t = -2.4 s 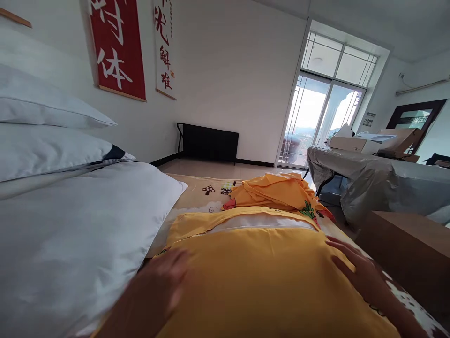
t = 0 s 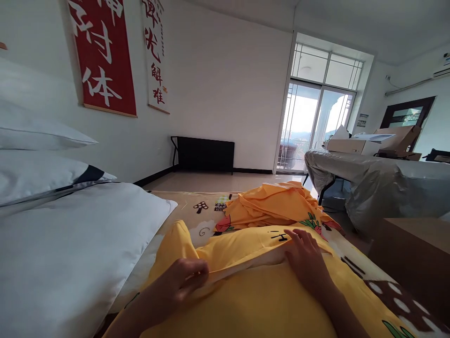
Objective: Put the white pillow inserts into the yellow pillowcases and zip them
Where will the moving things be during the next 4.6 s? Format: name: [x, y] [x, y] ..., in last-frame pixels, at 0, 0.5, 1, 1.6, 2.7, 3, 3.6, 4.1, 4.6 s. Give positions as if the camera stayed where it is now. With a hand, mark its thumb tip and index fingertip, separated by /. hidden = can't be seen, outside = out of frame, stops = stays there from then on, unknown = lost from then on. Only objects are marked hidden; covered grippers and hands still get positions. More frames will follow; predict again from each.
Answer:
pillow in yellow pillowcase: [247, 289] [250, 290] [250, 290] [253, 291] [256, 331] [262, 327] [266, 323] stops
left hand: [208, 274]/[206, 285] [210, 259]/[200, 275] [218, 281]/[205, 290] [195, 283]/[182, 292] [175, 293]/[176, 294] [172, 295]/[176, 292] [174, 291]/[177, 293] [166, 287]/[163, 286] [200, 272]/[201, 280]
right hand: [291, 249]/[283, 241] [300, 240]/[295, 246] [292, 267]/[286, 266] [325, 257]/[317, 259] [185, 286]/[182, 290] [187, 285]/[183, 293] [197, 283]/[190, 293] [212, 271]/[206, 282] [214, 270]/[206, 280]

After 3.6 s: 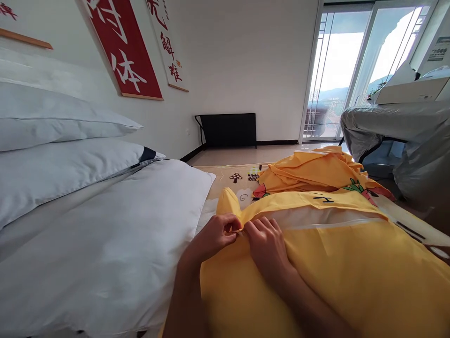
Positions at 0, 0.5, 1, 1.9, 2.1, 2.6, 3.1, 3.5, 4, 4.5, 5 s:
pillow in yellow pillowcase: [320, 263] [321, 262] [317, 262] [319, 261] [319, 263] [321, 259] [321, 259] [299, 267] [296, 268] [290, 257] [294, 243]
left hand: [236, 235]/[238, 236] [228, 231]/[227, 230] [253, 222]/[254, 229] [254, 218]/[251, 228] [254, 218]/[252, 228] [251, 217]/[250, 222] [262, 221]/[266, 225] [257, 225]/[260, 231] stops
right hand: [251, 231]/[247, 237] [263, 222]/[259, 230] [263, 222]/[259, 229] [263, 223]/[259, 228] [264, 224]/[259, 226] [276, 220]/[271, 220] [275, 221]/[270, 222] [286, 216]/[283, 217] [288, 219]/[284, 226] [316, 216]/[314, 220] [333, 213]/[331, 218]

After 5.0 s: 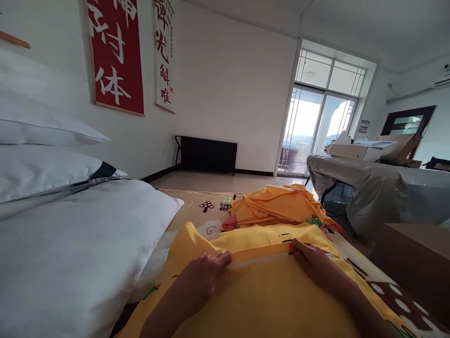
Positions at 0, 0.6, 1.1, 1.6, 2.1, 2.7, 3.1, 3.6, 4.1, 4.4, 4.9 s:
pillow in yellow pillowcase: [259, 286] [277, 283] [272, 293] [266, 287] [261, 288] [265, 292] [262, 289] [262, 289] [260, 291] stops
left hand: [225, 262]/[226, 278] [234, 269]/[236, 276] [319, 259]/[318, 252] [309, 251]/[309, 248] [306, 251]/[306, 248] [304, 253]/[306, 249] stops
right hand: [296, 251]/[294, 258] [317, 251]/[315, 258] [321, 255]/[316, 259] [319, 249]/[314, 252] [320, 246]/[318, 249] [331, 245]/[329, 247] [336, 244]/[335, 247] [338, 245]/[340, 248] [341, 250]/[344, 253] [344, 251]/[346, 254] [341, 249]/[343, 252]

